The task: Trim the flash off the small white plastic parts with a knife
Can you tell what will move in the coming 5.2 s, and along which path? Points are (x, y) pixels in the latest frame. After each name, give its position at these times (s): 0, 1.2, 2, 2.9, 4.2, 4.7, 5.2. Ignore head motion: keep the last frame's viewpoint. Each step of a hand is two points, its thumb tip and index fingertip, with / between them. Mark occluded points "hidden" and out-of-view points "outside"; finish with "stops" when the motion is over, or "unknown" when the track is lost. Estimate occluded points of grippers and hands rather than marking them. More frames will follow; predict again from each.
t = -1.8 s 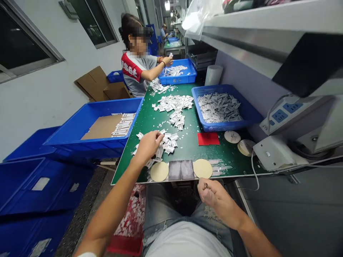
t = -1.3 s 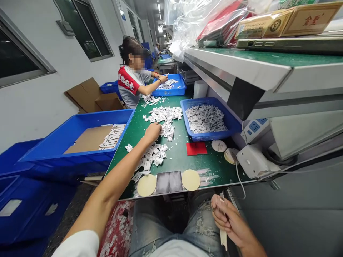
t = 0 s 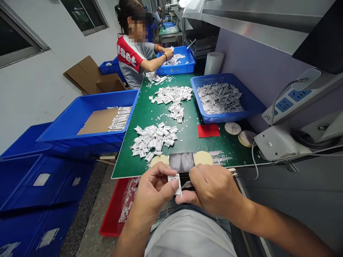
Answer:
small trimming knife: (189, 184) (197, 183) (187, 188) (187, 188) (229, 198) (196, 190) (185, 185)
small white plastic part: (175, 183) (180, 176) (177, 191) (178, 190) hidden hidden hidden
small white plastic part: hidden hidden hidden hidden (170, 110) (173, 177) (172, 184)
left hand: (178, 180)/(173, 176) (179, 175)/(179, 169) (172, 172)/(176, 190) (173, 171)/(178, 189) (175, 109)/(173, 107) (174, 173)/(174, 167) (174, 180)/(175, 174)
right hand: (178, 202)/(196, 185) (183, 186)/(188, 194) (178, 209)/(190, 187) (180, 206)/(191, 189) (229, 180)/(219, 182) (186, 205)/(198, 191) (176, 203)/(194, 187)

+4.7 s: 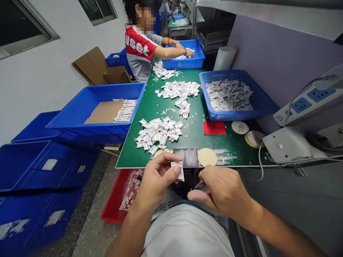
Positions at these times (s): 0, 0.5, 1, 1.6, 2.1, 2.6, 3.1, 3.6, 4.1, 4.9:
small trimming knife: (201, 185) (190, 180) (190, 180) (196, 180) (188, 183) (188, 183) (188, 183) (189, 183) (190, 183) (202, 170)
small white plastic part: (178, 171) (177, 177) (178, 176) (183, 177) (180, 185) (179, 186) (180, 186) (182, 185) (183, 185) hidden
left hand: (179, 167)/(179, 161) (180, 174)/(181, 168) (179, 172)/(180, 166) (181, 172)/(188, 167) (177, 167)/(181, 184) (177, 165)/(181, 183) (178, 165)/(182, 182) (181, 165)/(183, 183) (182, 164)/(183, 183) (171, 130)/(172, 135)
right hand: (192, 199)/(203, 186) (181, 196)/(198, 182) (183, 191)/(200, 183) (186, 183)/(190, 196) (177, 200)/(195, 183) (178, 198)/(196, 185) (179, 197)/(197, 186) (181, 197)/(198, 185) (182, 197)/(198, 185) (202, 179)/(207, 188)

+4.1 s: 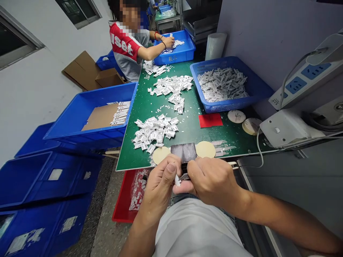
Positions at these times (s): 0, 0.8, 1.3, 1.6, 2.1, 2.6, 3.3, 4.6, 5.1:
small trimming knife: (185, 177) (199, 163) (228, 186) (221, 188) (201, 167) (187, 174) (187, 176) (181, 180) (181, 179)
small white plastic part: hidden hidden hidden (164, 106) (170, 152) (173, 172) (173, 176) (174, 184) (174, 185)
left hand: (174, 160)/(178, 178) (164, 127)/(166, 132) (176, 104)/(173, 102) (166, 104)/(165, 104) (167, 145)/(170, 139) (175, 168)/(174, 163) (176, 172)/(175, 167) (168, 166)/(181, 169) (169, 167)/(185, 171)
right hand: (177, 192)/(195, 179) (199, 172)/(205, 180) (219, 171)/(216, 178) (212, 177)/(206, 180) (195, 173)/(198, 168) (178, 190)/(198, 174) (178, 191)/(200, 177) (172, 197)/(180, 173) (173, 198)/(181, 172)

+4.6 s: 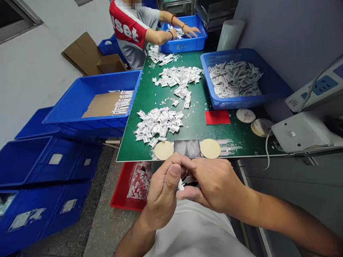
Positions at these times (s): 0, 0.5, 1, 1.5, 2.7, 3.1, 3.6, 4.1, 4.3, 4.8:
small trimming knife: (188, 179) (187, 178) (188, 178) (188, 178) (236, 187) (224, 166) (193, 172) stops
small white plastic part: hidden hidden hidden hidden hidden (173, 136) (182, 167) stops
left hand: (175, 164)/(189, 168) (176, 166)/(194, 172) (177, 165)/(194, 171) (177, 165)/(193, 171) (184, 97)/(181, 94) (172, 132)/(172, 128) (181, 160)/(179, 157) stops
right hand: (179, 199)/(186, 172) (180, 200)/(186, 170) (180, 197)/(189, 172) (180, 198)/(189, 172) (234, 167)/(224, 171) (218, 168)/(214, 165) (182, 185)/(203, 173) (183, 185)/(205, 172) (184, 186)/(205, 171) (184, 182)/(207, 174)

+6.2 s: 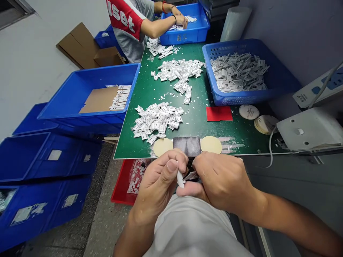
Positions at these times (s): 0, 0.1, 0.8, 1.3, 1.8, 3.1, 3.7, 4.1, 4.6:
small trimming knife: (191, 176) (191, 174) (191, 175) (193, 179) (232, 185) (158, 190) (156, 186) (164, 185) (174, 185)
small white plastic part: hidden hidden hidden hidden hidden (149, 185) (144, 187) (150, 177) (159, 181)
red plastic scrap bin: (131, 181) (131, 181) (131, 181) (131, 181) (131, 181) (131, 181) (115, 185) (122, 184) (122, 184)
left hand: (175, 159)/(183, 172) (175, 158)/(183, 172) (177, 157)/(185, 171) (179, 156)/(187, 168) (171, 100)/(172, 102) (141, 186)/(145, 196) (105, 191)/(106, 194) (147, 174)/(152, 165) (160, 179)/(158, 172)
right hand: (180, 194)/(197, 175) (180, 195)/(198, 175) (183, 182)/(204, 178) (185, 187)/(203, 182) (237, 184)/(225, 185) (153, 190)/(158, 192) (145, 189)/(156, 198) (152, 187)/(158, 192) (161, 200)/(187, 184)

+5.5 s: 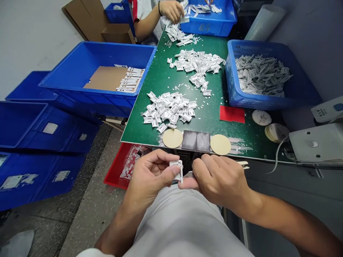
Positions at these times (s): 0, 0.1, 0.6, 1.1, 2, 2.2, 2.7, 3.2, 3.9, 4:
small trimming knife: (190, 174) (190, 174) (192, 178) (191, 176) (191, 174) (191, 174) (191, 174) (211, 173) (243, 187) (245, 186)
small white plastic part: (177, 170) (177, 170) (178, 166) (182, 175) (183, 177) (183, 177) (184, 176) (185, 147) hidden hidden
left hand: (178, 167)/(176, 161) (179, 167)/(176, 160) (180, 163)/(176, 158) (178, 156)/(186, 173) (180, 157)/(186, 175) (181, 156)/(185, 174) (182, 156)/(186, 174) (186, 132)/(190, 142) (221, 89)/(220, 86) (218, 91)/(220, 91)
right hand: (180, 183)/(203, 177) (180, 183)/(203, 178) (183, 187)/(194, 182) (181, 194)/(196, 175) (182, 183)/(203, 179) (182, 181)/(203, 178) (183, 181)/(205, 179) (206, 176)/(212, 179) (240, 171)/(228, 173) (241, 170)/(229, 172)

